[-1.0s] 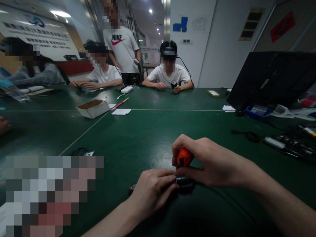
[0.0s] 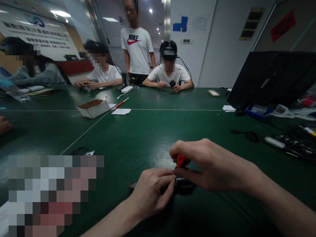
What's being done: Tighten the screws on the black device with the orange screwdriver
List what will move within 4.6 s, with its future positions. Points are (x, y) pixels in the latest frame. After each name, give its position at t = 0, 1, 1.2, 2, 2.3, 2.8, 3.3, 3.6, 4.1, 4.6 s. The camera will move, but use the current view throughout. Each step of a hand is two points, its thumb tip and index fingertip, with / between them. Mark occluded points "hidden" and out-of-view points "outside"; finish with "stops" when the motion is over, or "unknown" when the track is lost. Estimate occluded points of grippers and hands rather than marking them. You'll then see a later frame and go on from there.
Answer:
left hand: (174, 182)/(174, 193) (174, 186)/(179, 182) (174, 185)/(179, 179) (175, 184)/(177, 178) (174, 184)/(176, 179) (174, 184)/(176, 180) (175, 184)/(179, 178) (176, 184)/(178, 178) (174, 184)/(174, 176) (175, 185)/(175, 176)
right hand: (178, 171)/(173, 163) (181, 168)/(177, 161) (183, 168)/(178, 159) (184, 164)/(179, 161) (185, 163)/(181, 160) (184, 163)/(183, 159) (186, 163)/(179, 159) (181, 167)/(182, 162) (181, 166)/(181, 160) (182, 166)/(179, 160)

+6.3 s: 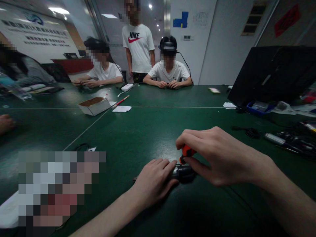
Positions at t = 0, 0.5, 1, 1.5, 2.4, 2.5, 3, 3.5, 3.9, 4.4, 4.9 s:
orange screwdriver: (187, 152) (185, 155) (186, 159) (185, 154) stops
right hand: (188, 159)/(180, 153) (186, 164)/(183, 157) (180, 163)/(186, 159) (182, 159)/(183, 155) (188, 158)/(180, 153) (188, 157)/(180, 153) (186, 156)/(180, 155) (185, 156)/(183, 154) stops

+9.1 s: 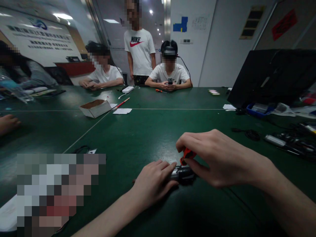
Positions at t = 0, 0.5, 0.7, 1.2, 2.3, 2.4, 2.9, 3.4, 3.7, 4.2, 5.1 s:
left hand: (175, 182)/(175, 172) (175, 183)/(177, 171) (171, 183)/(178, 171) (173, 178)/(179, 168) (173, 176)/(180, 166) (173, 175)/(180, 167) (171, 177)/(181, 169) (173, 175)/(181, 169) stops
right hand: (188, 161)/(181, 155) (187, 164)/(182, 158) (186, 159)/(179, 154) (186, 160)/(182, 154) (186, 155)/(181, 152) (185, 155)/(183, 152) (189, 156)/(183, 152) (187, 158)/(185, 155) (185, 156)/(187, 155) (183, 157)/(187, 155) (188, 157)/(181, 152)

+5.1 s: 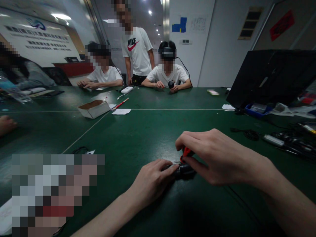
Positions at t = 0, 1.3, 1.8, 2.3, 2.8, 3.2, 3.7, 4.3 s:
right hand: (187, 157)/(180, 153) (183, 155)/(185, 152) (185, 155)/(182, 152) (186, 156)/(183, 153) (186, 157)/(183, 152) (181, 161)/(189, 157) (182, 158)/(184, 153) (182, 157)/(185, 153)

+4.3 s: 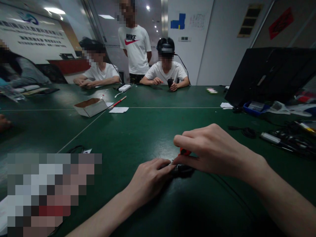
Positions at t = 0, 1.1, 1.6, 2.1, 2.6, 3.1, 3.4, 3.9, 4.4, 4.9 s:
orange screwdriver: (185, 152) (184, 152) (186, 151) (185, 150) (185, 150) (183, 149) (183, 156) (185, 150) (185, 148) (189, 146)
right hand: (179, 155)/(182, 151) (181, 156)/(181, 151) (181, 156)/(181, 150) (180, 155)/(180, 149) (181, 153)/(180, 149) (183, 153)/(176, 147) (178, 159)/(182, 155) (176, 156)/(184, 150) (174, 154)/(183, 146) (179, 151)/(184, 145)

